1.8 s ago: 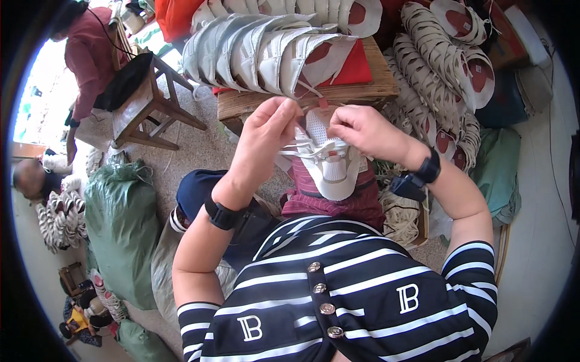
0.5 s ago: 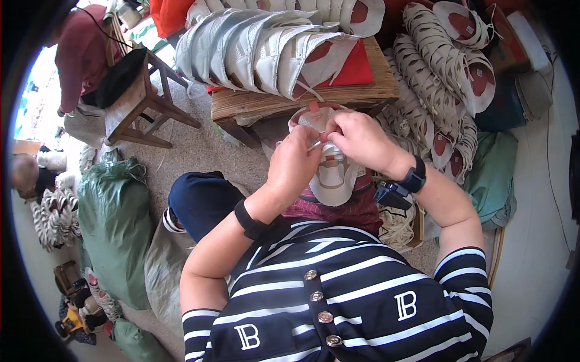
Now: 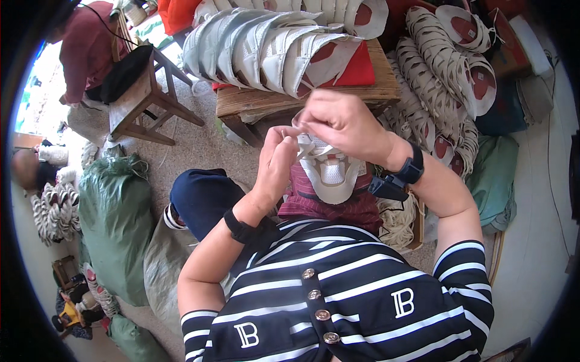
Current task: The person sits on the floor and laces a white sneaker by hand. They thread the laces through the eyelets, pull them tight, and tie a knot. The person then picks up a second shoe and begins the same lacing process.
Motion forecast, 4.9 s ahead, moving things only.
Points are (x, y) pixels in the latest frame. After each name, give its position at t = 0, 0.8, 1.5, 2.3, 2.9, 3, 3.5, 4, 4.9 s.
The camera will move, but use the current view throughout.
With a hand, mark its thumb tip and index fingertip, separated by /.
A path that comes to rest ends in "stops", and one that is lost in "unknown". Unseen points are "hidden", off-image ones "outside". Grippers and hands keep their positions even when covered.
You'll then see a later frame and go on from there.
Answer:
white shoelace: (319, 150) (344, 148) (330, 147) (333, 148) (337, 140) (336, 141) (330, 150) (325, 144) (333, 143)
left hand: (293, 138)/(297, 137) (323, 140)/(321, 136) (327, 136)/(327, 129) (311, 158)/(310, 149) (307, 147)/(303, 144) (304, 144)/(301, 134) (319, 134)/(316, 129) (200, 130)/(196, 134) (321, 144)/(320, 136)
right hand: (309, 125)/(307, 122) (295, 100)/(292, 92) (347, 141)/(348, 130) (374, 114)/(374, 114) (488, 101)/(490, 106) (502, 108)/(500, 112) (345, 153)/(348, 142) (356, 140)/(354, 140) (344, 145)/(345, 131)

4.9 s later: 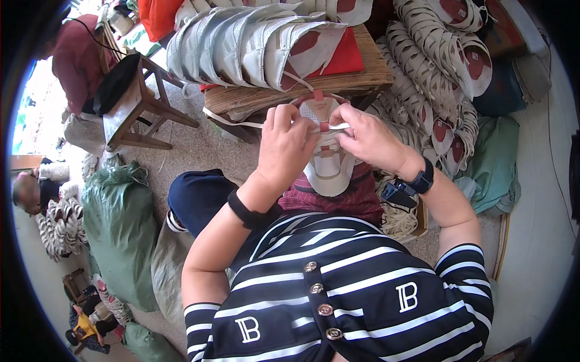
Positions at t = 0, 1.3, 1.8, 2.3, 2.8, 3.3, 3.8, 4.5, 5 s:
white shoelace: (326, 134) (319, 137) (320, 136) (319, 138) (318, 139) (319, 140) (319, 139) (320, 136) (311, 136)
left hand: (312, 135)/(311, 127) (233, 148)/(234, 144) (173, 137)/(175, 127) (171, 141)/(171, 131) (281, 125)/(286, 127) (289, 135)/(284, 141) (292, 133)/(293, 122) (303, 121)/(301, 124) (296, 78)/(306, 81)
right hand: (336, 135)/(336, 120) (372, 121)/(374, 122) (444, 80)/(440, 74) (405, 97)/(402, 88) (350, 125)/(351, 124) (346, 127)/(339, 113) (352, 120)/(346, 111) (339, 112)/(338, 119) (317, 108)/(314, 120)

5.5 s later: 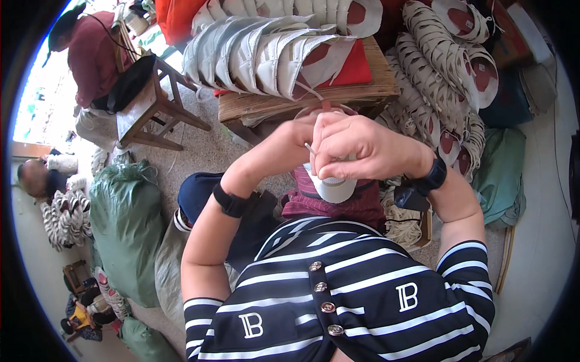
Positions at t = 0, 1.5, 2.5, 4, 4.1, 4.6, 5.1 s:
white and pink sneaker upper: (333, 172) (329, 155) (328, 155) (343, 156) (347, 158) (342, 156) (344, 194)
white shoelace: (311, 150) (328, 143) (328, 143) (336, 149) (338, 149) (334, 149) (333, 138)
white and pink sneaker upper: hidden hidden hidden hidden hidden (251, 182) (226, 166)
left hand: (328, 149)/(329, 138) (293, 139)/(293, 145) (295, 135)/(297, 125) (289, 160)/(288, 156) (299, 160)/(300, 159) (262, 173)/(271, 176) (264, 169)/(262, 156)
right hand: (324, 169)/(325, 169) (358, 125)/(352, 113) (351, 125)/(348, 115) (348, 116)/(347, 112) (349, 117)/(348, 113) (345, 117)/(346, 111) (306, 145)/(285, 157)

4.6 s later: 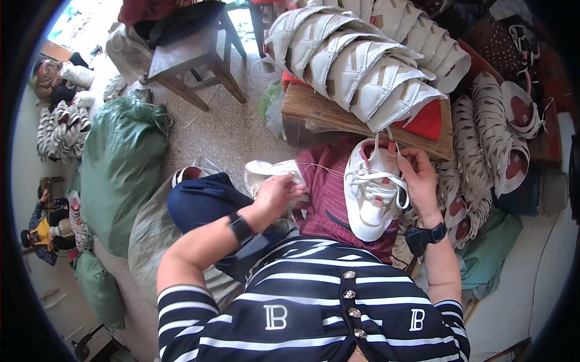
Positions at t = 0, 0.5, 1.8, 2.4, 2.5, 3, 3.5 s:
white and pink sneaker upper: (372, 188) (371, 237) stops
white shoelace: (376, 184) (401, 188) hidden hidden hidden hidden hidden
white and pink sneaker upper: (275, 177) (282, 168) (379, 193) (368, 181) (367, 179) (371, 183) (396, 202)
white shoelace: hidden hidden hidden hidden hidden (398, 248) (418, 231)
left hand: (290, 173)/(297, 179) (320, 187)/(325, 173) (390, 164)/(382, 132) (374, 154)/(360, 128) (372, 151)/(355, 124) (367, 163)/(357, 129) (379, 202)/(390, 171)
right hand: (399, 160)/(401, 153) (380, 188)/(346, 184) (412, 157)/(404, 138) (419, 204)/(412, 204) (416, 230)/(412, 231) (397, 247)/(400, 250) (420, 232)/(415, 235)

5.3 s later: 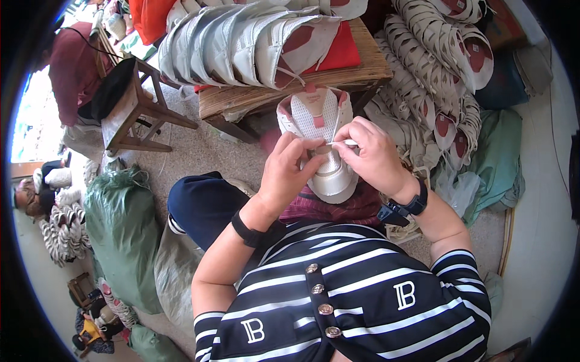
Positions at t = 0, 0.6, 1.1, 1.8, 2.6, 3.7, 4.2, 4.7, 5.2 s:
white and pink sneaker upper: (322, 138) (323, 140) (322, 141) (323, 140) (322, 140) (322, 140) (323, 135) (326, 133) (329, 126)
white shoelace: (343, 143) (335, 147) (334, 148) (333, 146) (339, 145) (336, 144) (330, 144) (332, 140) (333, 129)
left hand: (322, 160)/(321, 142) (323, 161)/(322, 145) (322, 162)/(324, 143) (322, 163)/(321, 148) (322, 163)/(319, 145) (322, 163)/(319, 145) (325, 159)/(318, 144) (331, 155)/(321, 140) (337, 149)/(325, 136)

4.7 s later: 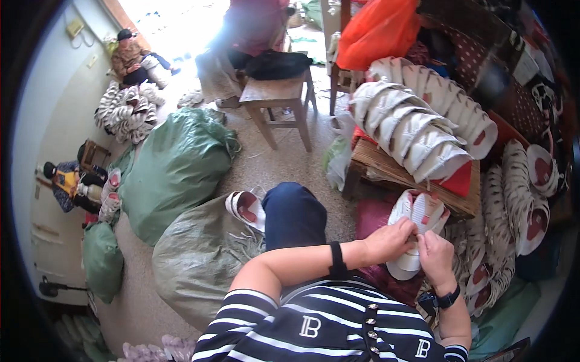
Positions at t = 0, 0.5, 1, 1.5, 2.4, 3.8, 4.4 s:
white shoelace: (420, 235) (424, 228) (423, 228) (423, 239) (401, 226) (373, 226) (416, 233)
left hand: (412, 245)/(413, 230) (416, 243)/(415, 230) (416, 242)/(416, 230) (412, 244)/(416, 231) (364, 221)/(373, 220) (247, 152)/(250, 142) (398, 224)/(401, 227)
right hand: (421, 237)/(427, 243) (424, 234)/(430, 241) (421, 236)/(426, 240) (418, 242)/(421, 234) (428, 245)/(429, 242) (474, 291)/(473, 289) (433, 239)/(430, 238)

